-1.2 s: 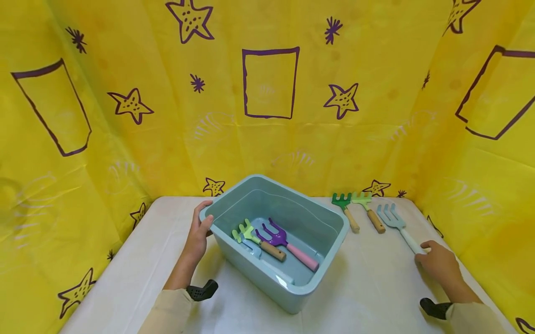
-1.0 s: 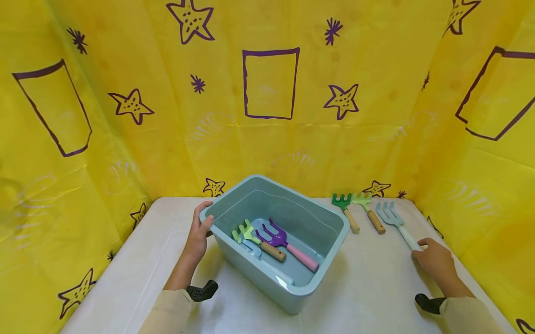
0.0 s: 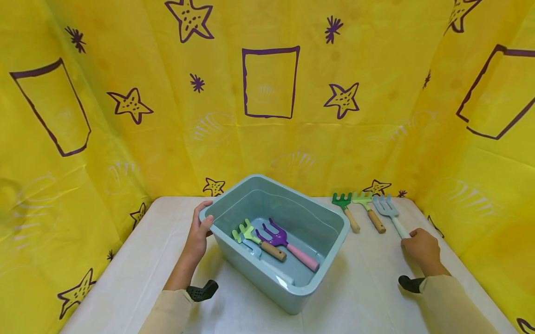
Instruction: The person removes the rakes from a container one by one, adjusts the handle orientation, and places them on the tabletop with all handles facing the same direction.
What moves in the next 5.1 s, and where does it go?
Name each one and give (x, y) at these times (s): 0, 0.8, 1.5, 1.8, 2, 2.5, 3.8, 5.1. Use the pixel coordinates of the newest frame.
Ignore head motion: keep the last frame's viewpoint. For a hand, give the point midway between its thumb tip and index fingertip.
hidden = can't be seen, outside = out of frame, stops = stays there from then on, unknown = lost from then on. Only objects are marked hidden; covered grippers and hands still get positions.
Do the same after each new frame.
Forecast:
right hand: (409, 242) (400, 213) (397, 236) (400, 234) (398, 225) (371, 186) (267, 193) (255, 246)

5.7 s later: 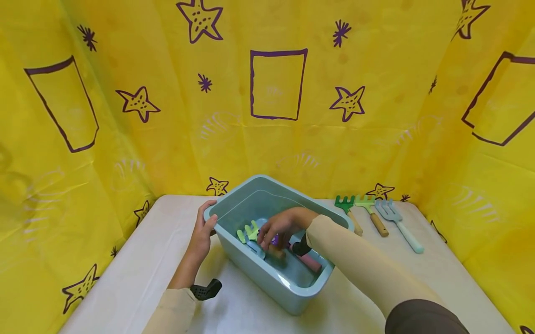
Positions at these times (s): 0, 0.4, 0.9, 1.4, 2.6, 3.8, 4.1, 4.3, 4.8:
light green rake with wooden handle: (263, 241) (265, 232) (264, 233) (263, 232) (297, 180) (375, 198) (389, 202) (400, 207) (421, 223)
right hand: (258, 248) (262, 232) (263, 237) (264, 237) (306, 192) (380, 211) (393, 214) (401, 219) (422, 233)

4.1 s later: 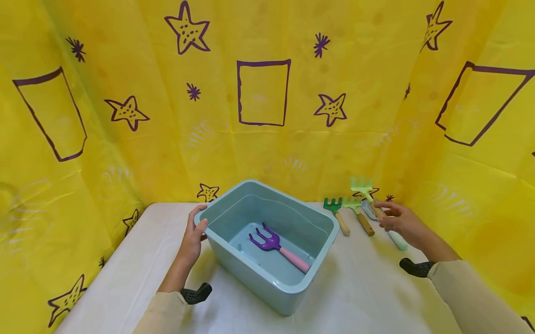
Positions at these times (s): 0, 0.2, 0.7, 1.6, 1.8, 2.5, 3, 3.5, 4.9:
light green rake with wooden handle: (372, 201) (382, 206) (401, 220) (413, 236) (416, 240) (414, 236) (413, 234) stops
right hand: (376, 213) (384, 217) (403, 229) unknown

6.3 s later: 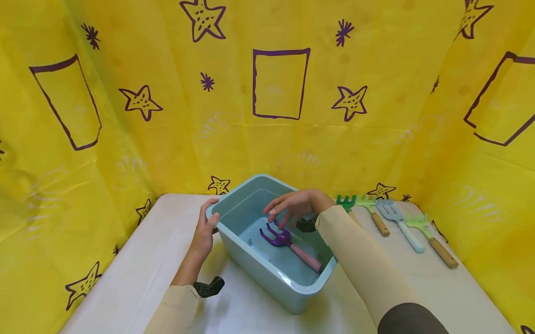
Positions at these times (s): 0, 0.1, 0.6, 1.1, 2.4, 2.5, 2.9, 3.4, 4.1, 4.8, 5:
purple rake with pink handle: (291, 245) (291, 245) (291, 245) (292, 248) (272, 221) (271, 221) (271, 214) (294, 194) (351, 198) (377, 242) (378, 254)
right hand: (265, 215) (266, 219) (271, 238) (274, 252) (272, 224) (271, 223) (271, 218) (292, 198) (347, 201) (372, 244) (373, 255)

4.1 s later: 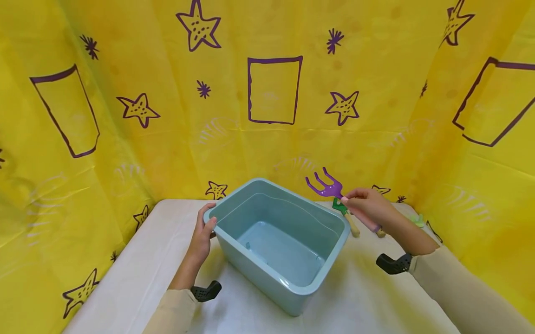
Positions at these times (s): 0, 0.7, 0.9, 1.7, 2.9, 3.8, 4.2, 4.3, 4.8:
purple rake with pink handle: (343, 199) (369, 241) (370, 252) (365, 269) (364, 278) stops
right hand: (341, 202) (366, 244) (368, 255) (365, 274) (354, 225) (283, 215) (259, 226) (256, 227) (247, 234)

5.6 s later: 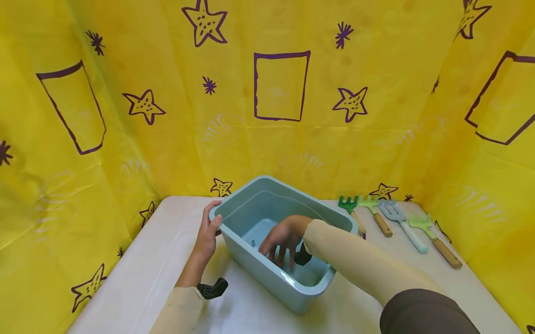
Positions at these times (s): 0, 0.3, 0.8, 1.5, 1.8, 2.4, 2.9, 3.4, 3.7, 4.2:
light blue rake with mint handle: hidden hidden hidden (274, 257) (280, 251) (277, 241) (278, 235) (272, 223) (272, 217) (294, 203)
right hand: (257, 259) (266, 267) (267, 268) (271, 262) (272, 253) (269, 244) (268, 237) (265, 227) (267, 221) (290, 208)

